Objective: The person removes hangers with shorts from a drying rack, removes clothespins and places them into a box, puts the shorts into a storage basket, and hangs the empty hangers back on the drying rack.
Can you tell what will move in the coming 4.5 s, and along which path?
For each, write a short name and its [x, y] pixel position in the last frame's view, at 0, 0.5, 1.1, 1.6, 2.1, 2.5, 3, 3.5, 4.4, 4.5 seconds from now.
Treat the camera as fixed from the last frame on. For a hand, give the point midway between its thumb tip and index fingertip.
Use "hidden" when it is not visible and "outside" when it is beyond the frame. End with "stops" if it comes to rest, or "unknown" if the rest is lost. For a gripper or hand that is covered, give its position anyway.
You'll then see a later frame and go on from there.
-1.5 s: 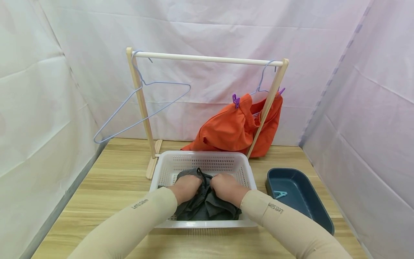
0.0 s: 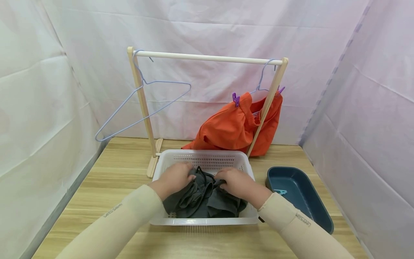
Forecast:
light blue wire hanger: [259, 89] [259, 89] [259, 89] [259, 89] [259, 89] [259, 89] [258, 89] [258, 89] [250, 84] hidden
purple clothespin: [236, 99] [236, 99] [236, 99] [236, 99] [236, 99] [236, 99] [236, 100] [236, 99] [225, 91] hidden
left hand: [193, 176] [193, 162] [194, 149] [197, 137] [201, 127] [207, 121] [215, 118] [215, 119] [203, 112] unknown
right hand: [218, 185] [230, 176] [245, 181] [255, 192] [256, 196] [255, 200] stops

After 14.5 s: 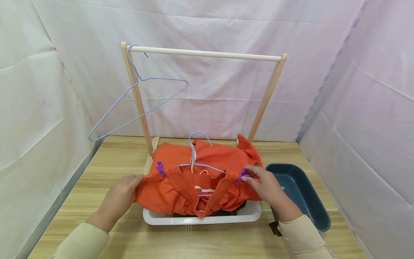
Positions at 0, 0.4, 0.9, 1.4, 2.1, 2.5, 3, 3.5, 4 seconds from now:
purple clothespin: [243, 176] [242, 176] [242, 176] [242, 177] [244, 175] [250, 171] [261, 170] [270, 173] [276, 176]
right hand: [242, 176] [243, 179] [242, 181] [243, 180] [247, 178] [254, 174] [266, 173] [274, 174] [278, 178]

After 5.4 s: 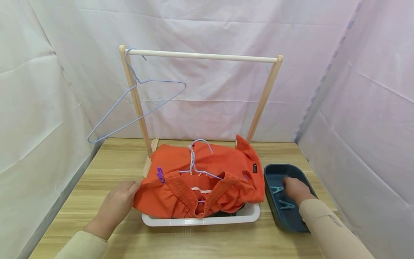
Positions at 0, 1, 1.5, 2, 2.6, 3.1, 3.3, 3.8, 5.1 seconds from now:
light blue wire hanger: [193, 170] [193, 170] [194, 170] [192, 171] [179, 172] stops
right hand: [287, 192] [286, 194] [285, 197] [285, 197] [285, 191] [273, 170] [266, 166] [238, 171] [179, 175]

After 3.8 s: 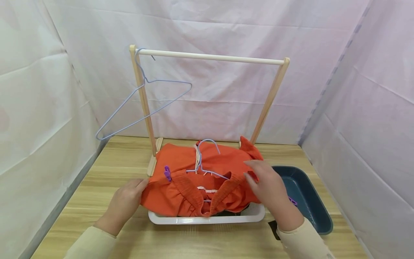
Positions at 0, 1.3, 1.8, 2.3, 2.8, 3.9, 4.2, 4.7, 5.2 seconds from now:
right hand: [245, 171] [187, 173] [174, 172] [166, 173] stops

